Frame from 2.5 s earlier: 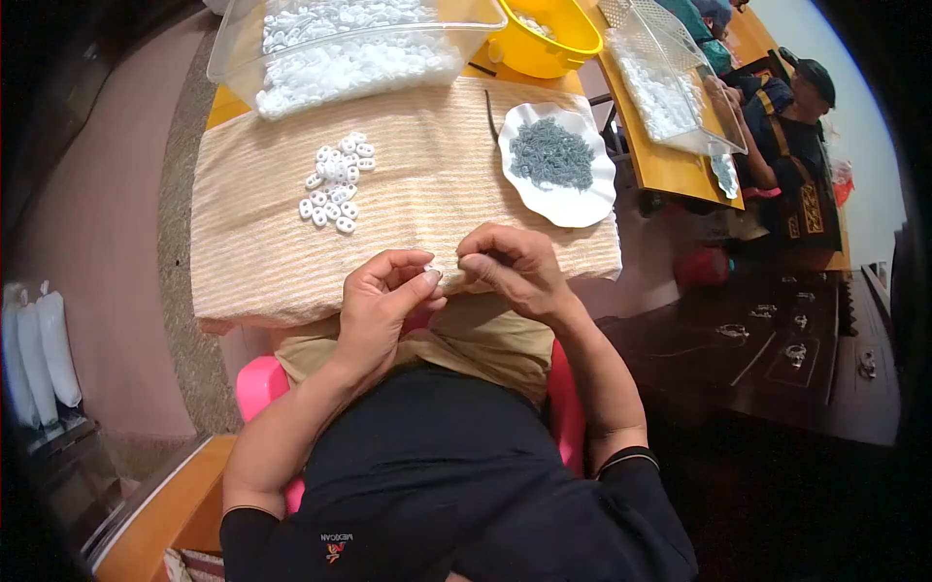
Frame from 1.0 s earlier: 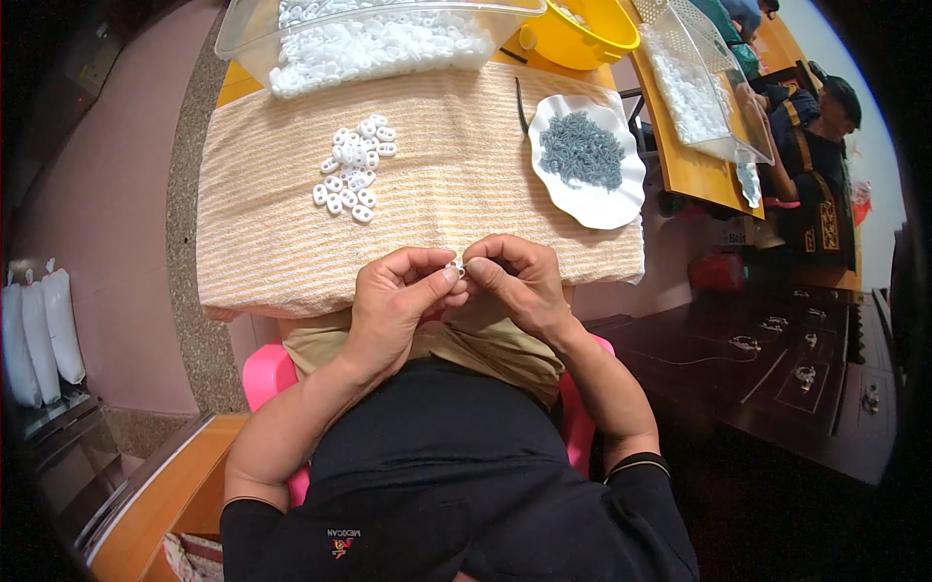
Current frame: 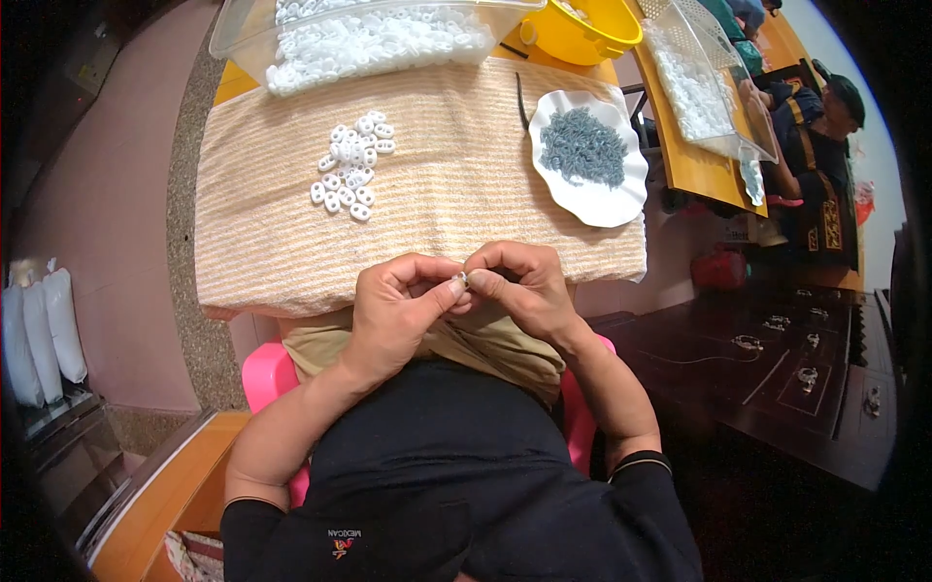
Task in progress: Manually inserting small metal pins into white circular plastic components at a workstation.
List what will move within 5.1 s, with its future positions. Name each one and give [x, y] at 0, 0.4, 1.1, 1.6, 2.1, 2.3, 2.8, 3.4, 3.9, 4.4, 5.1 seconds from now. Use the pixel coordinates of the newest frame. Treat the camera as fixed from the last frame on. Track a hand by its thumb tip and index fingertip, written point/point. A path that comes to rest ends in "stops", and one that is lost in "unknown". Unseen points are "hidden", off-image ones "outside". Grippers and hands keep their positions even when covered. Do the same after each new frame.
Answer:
small white plastic double-ring insert: [460, 278] [458, 266] [459, 266] [460, 272] [458, 261] [444, 253] [435, 244] [428, 240] stops
white oval two-hole plastic shell: [384, 145] [384, 145] [384, 145] [384, 145] [384, 145] [384, 145] [406, 165] [431, 190] hidden hidden [443, 212]
small metal pin: hidden [467, 261] hidden hidden hidden [453, 244] [443, 235] [437, 230] stops
left hand: [458, 282]/[460, 269] [454, 273]/[458, 258] [452, 271]/[457, 258] [454, 276]/[459, 263] [450, 266]/[457, 253] [436, 258]/[442, 243] [426, 253]/[428, 236] [419, 247]/[421, 233] [414, 244]/[416, 231] unknown
right hand: [473, 275]/[468, 279] [479, 262]/[464, 262] [475, 264]/[464, 262] [472, 267]/[464, 270] [480, 249]/[468, 247] [453, 198]/[446, 188] [415, 163]/[414, 152] [443, 194]/[449, 183] [464, 209]/[452, 195] [472, 213]/[448, 194] [456, 227]/[440, 203]

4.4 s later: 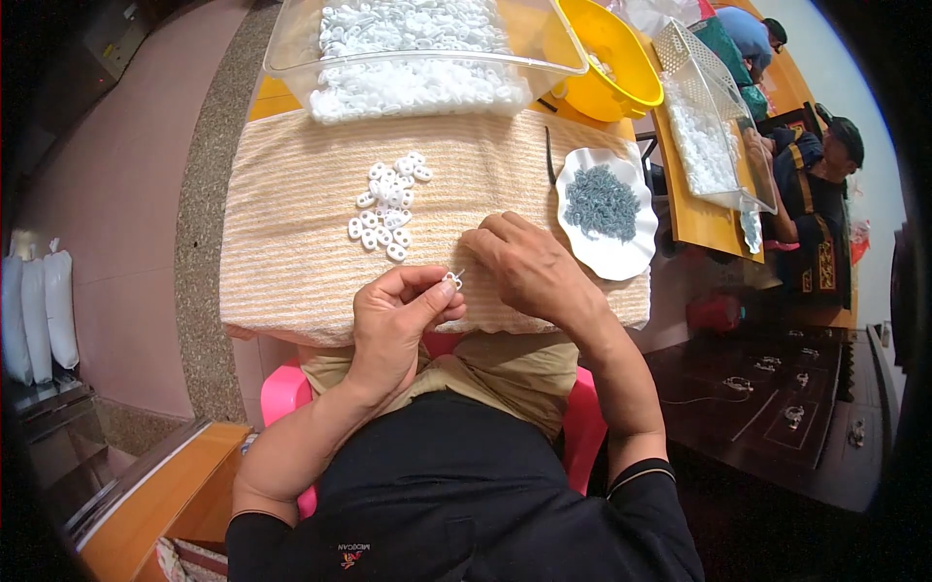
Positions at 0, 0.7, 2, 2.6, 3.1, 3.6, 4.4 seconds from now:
right hand: [496, 260]/[476, 241] [484, 273]/[469, 249] [486, 285]/[467, 261] [484, 286]/[466, 264] [484, 285]/[466, 264] [499, 256]/[488, 235] [486, 274]/[470, 256]

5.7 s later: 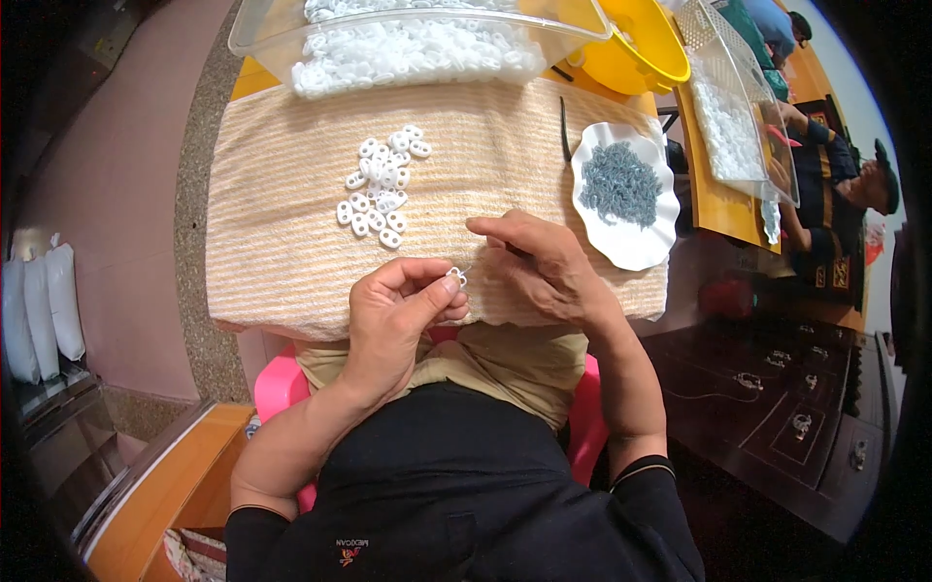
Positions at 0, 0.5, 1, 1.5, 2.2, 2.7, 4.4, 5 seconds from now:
small white plastic double-ring insert: [456, 276] [438, 264] [440, 266] [448, 269] [453, 273] [449, 271] [448, 273] hidden
white oval two-hole plastic shell: hidden hidden hidden hidden hidden [496, 240] [505, 222] hidden
left hand: [448, 282]/[450, 269] [430, 272]/[430, 256] [432, 273]/[429, 257] [438, 275]/[438, 259] [445, 280]/[447, 265] [439, 277]/[439, 260] [439, 276]/[440, 263] unknown
right hand: [500, 262]/[478, 235] [471, 287]/[462, 267] [483, 282]/[473, 267] [469, 264]/[462, 260] [468, 269]/[462, 272] [498, 253]/[486, 228] [512, 232]/[508, 216] [536, 240]/[515, 214]

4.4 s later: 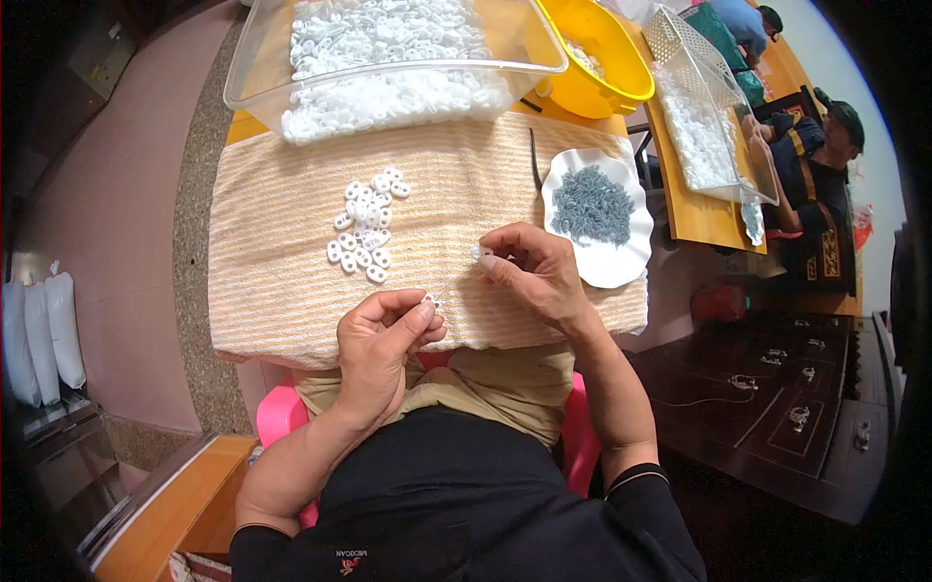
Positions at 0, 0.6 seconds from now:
right hand: [488, 262]/[484, 247] [512, 268]/[491, 245]

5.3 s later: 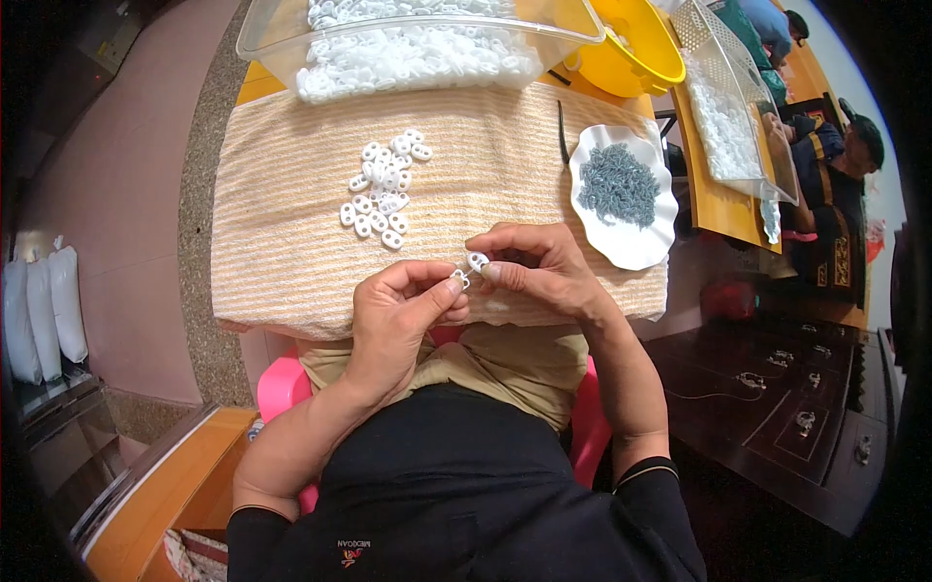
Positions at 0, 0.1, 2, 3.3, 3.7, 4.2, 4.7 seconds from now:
white oval two-hole plastic shell: hidden [477, 262] [473, 265] [475, 261] [477, 257] [484, 245] [490, 233]

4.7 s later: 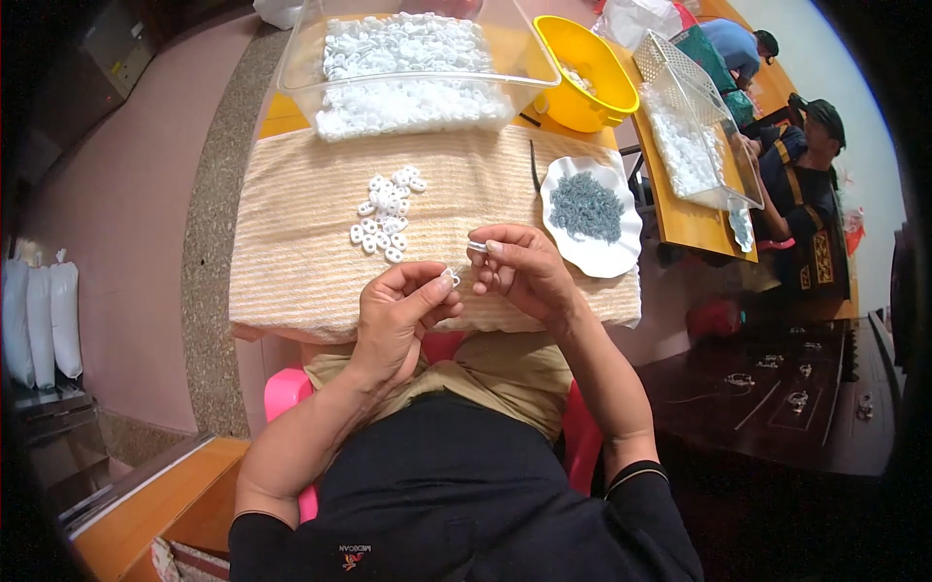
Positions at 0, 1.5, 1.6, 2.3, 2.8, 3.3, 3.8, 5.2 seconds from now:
white oval two-hole plastic shell: [476, 246] [465, 266] [465, 265] [462, 272] [459, 277] stops
right hand: [496, 247]/[475, 236] [476, 274]/[458, 255] [475, 274]/[458, 255] [473, 280]/[456, 260] [469, 286]/[454, 266] [469, 286]/[452, 267] [470, 286]/[452, 268] [468, 292]/[449, 274]

